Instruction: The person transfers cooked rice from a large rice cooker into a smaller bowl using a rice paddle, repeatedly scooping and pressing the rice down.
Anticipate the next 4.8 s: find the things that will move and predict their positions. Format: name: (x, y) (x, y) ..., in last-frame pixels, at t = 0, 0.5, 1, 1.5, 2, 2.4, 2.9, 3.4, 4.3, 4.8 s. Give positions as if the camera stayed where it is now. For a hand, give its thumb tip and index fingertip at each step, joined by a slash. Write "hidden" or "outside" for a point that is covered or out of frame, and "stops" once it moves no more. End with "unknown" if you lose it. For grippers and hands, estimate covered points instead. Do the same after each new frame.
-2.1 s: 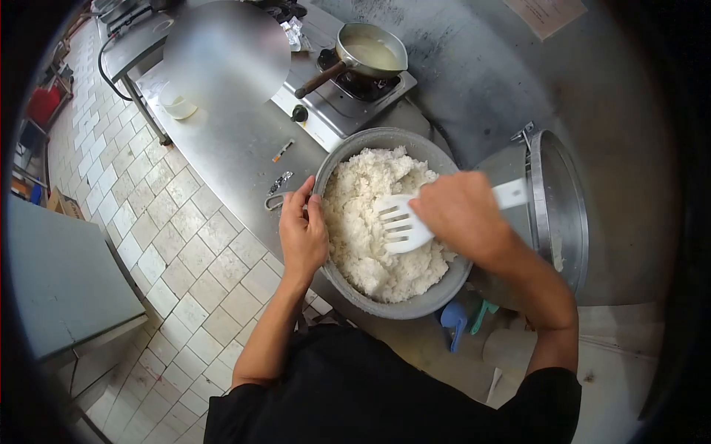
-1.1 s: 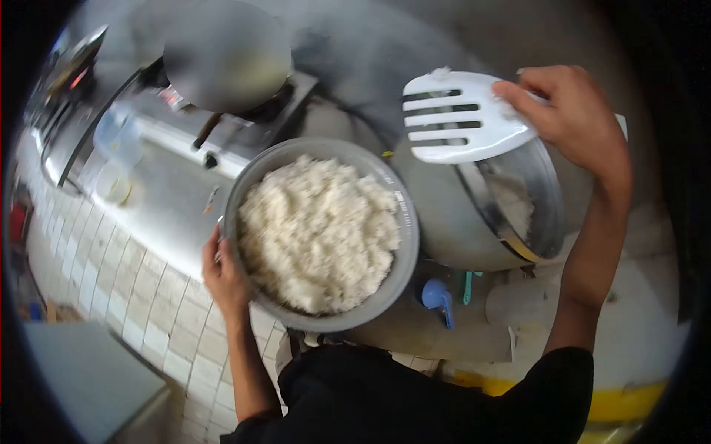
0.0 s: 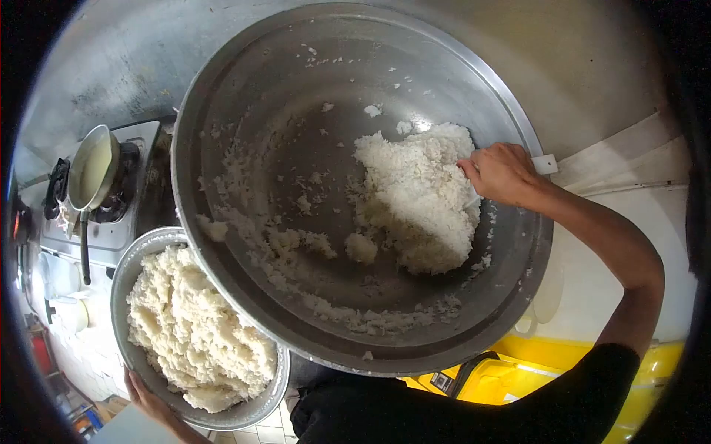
white slotted rice paddle: (500, 173) (444, 154) (421, 218) (429, 164) hidden hidden hidden (118, 329) (507, 106) (439, 113)
round gray bowl of rice: (200, 329) (201, 325) (202, 326) (202, 326) (203, 328) (202, 327) (195, 334) (180, 360) (195, 336) (200, 328)
right hand: (465, 165)/(487, 174) (413, 154)/(448, 150) (408, 217)/(443, 212) (420, 145)/(450, 142) (348, 196)/(346, 182) (358, 206)/(346, 184) (420, 159)/(413, 138) (108, 329)/(111, 312) (526, 77)/(540, 85) (444, 106)/(451, 106)

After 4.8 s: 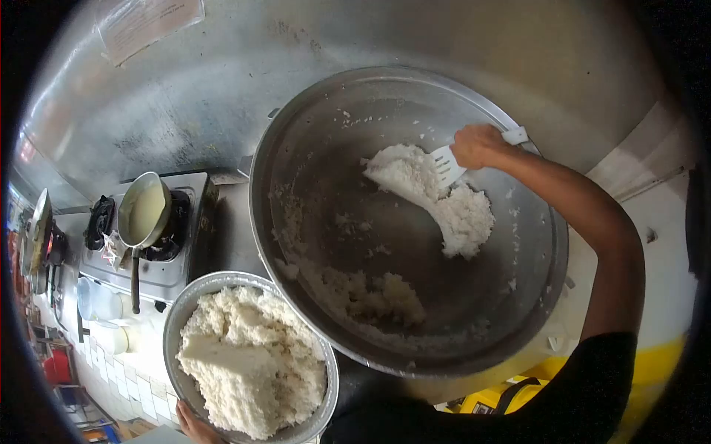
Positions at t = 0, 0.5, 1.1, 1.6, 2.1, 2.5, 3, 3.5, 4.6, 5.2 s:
white slotted rice paddle: (461, 158) (389, 173) (380, 250) (378, 201) (340, 230) (294, 265) (217, 324) (239, 395) (208, 420) (206, 404)
round gray bowl of rice: (251, 360) (253, 364) (254, 363) (256, 361) (252, 359) (239, 372) (228, 387) (224, 386) (213, 392) (210, 398)
right hand: (464, 150)/(470, 149) (380, 174)/(397, 164) (386, 237)/(393, 240) (383, 186)/(392, 193) (433, 190)/(427, 174) (495, 228)/(474, 177) (206, 323)/(214, 313) (219, 387)/(236, 376) (200, 415)/(207, 414) (199, 408)/(205, 402)

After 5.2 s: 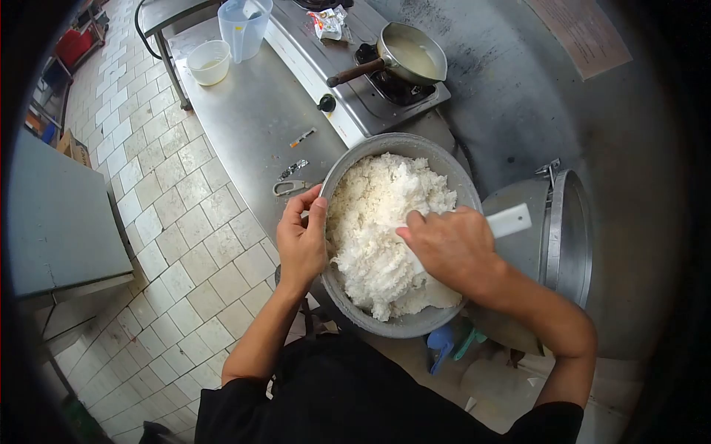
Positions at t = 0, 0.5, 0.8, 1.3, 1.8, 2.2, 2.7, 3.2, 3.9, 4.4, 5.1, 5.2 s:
white slotted rice paddle: (444, 242) (465, 188) (461, 183) (480, 174) (452, 208) (447, 170) (439, 195) (463, 234) (451, 288) (480, 287) (519, 281) (497, 282)
round gray bowl of rice: (400, 234) (400, 225) (397, 221) (396, 224) (396, 223) (394, 222) (395, 221) (395, 229) (398, 235) (404, 232) stops
right hand: (403, 234)/(426, 237) (454, 181)/(484, 178) (445, 171)/(473, 169) (467, 157)/(488, 160) (438, 188)/(459, 197) (444, 143)/(462, 152) (421, 177)/(441, 187) (456, 221)/(486, 224) (445, 280)/(467, 291) (475, 274)/(488, 282) (533, 265)/(540, 277) (493, 273)/(504, 284)

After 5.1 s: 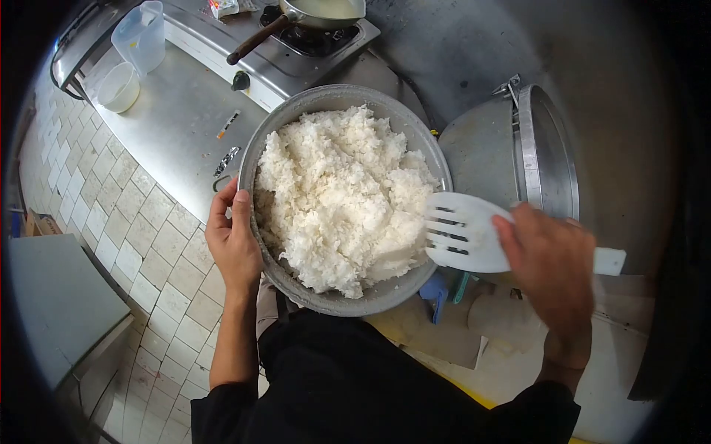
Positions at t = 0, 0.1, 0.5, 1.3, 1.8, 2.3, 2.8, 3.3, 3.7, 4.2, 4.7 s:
white slotted rice paddle: (494, 238) (467, 239) (470, 236) (441, 267) (499, 226) (432, 168) (439, 137) (404, 107) (413, 80) (489, 127) (447, 213)
right hand: (508, 215)/(521, 227) (460, 229)/(477, 239) (465, 224)/(485, 230) (426, 258)/(444, 264) (504, 205)/(520, 216) (428, 150)/(445, 157) (430, 115)/(448, 119) (387, 101)/(393, 106) (403, 68)/(409, 72) (479, 105)/(493, 109) (441, 202)/(458, 192)

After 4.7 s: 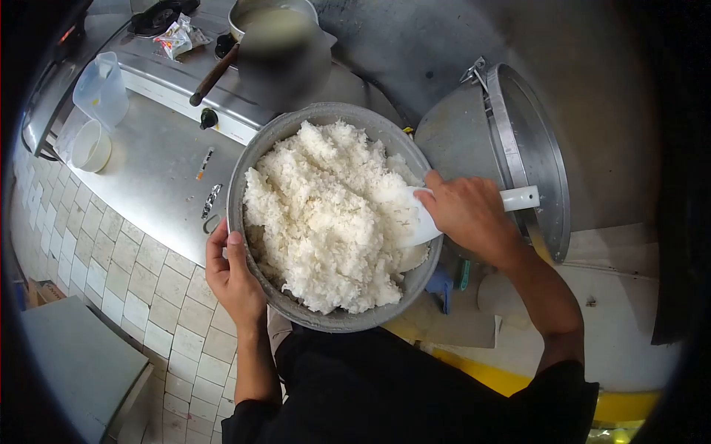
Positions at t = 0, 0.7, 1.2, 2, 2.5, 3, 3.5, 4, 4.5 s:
white slotted rice paddle: (435, 213) (432, 200) (473, 226) (491, 208) (441, 214) (449, 226) (488, 227) (586, 157) (531, 178)
round gray bowl of rice: (334, 216) (336, 218) (333, 218) (338, 220) (338, 222) (339, 223) (345, 223) (340, 215) (317, 220)
right hand: (427, 204)/(442, 190) (418, 223)/(437, 184) (470, 260)/(480, 212) (490, 244)/(483, 197) (428, 225)/(424, 220) (433, 239)/(433, 231) (490, 235)/(487, 228) (608, 156)/(601, 139) (530, 171)/(535, 174)

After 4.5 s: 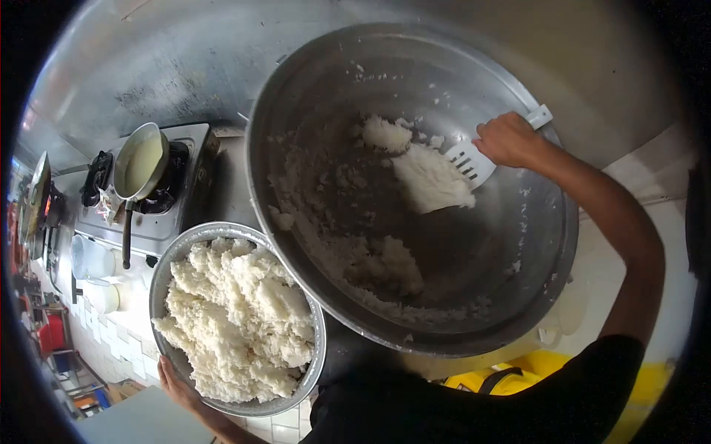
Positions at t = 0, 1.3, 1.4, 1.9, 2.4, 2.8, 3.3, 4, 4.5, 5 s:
white slotted rice paddle: (487, 153) (422, 219) (439, 217) (195, 328) (144, 347) (359, 112) (401, 108) hidden hidden (237, 311)
round gray bowl of rice: (238, 319) (232, 325) (229, 328) (221, 340) (213, 348) (229, 327) (240, 318) (243, 317) (224, 333) (226, 332)
right hand: (479, 144)/(493, 142) (443, 174)/(452, 198) (464, 175)/(462, 195) (144, 320)/(170, 291) (127, 347)/(140, 326) (334, 51)/(445, 65) (394, 99)/(410, 103) (425, 230)/(427, 216) (459, 198)/(459, 198) (207, 303)/(237, 277)

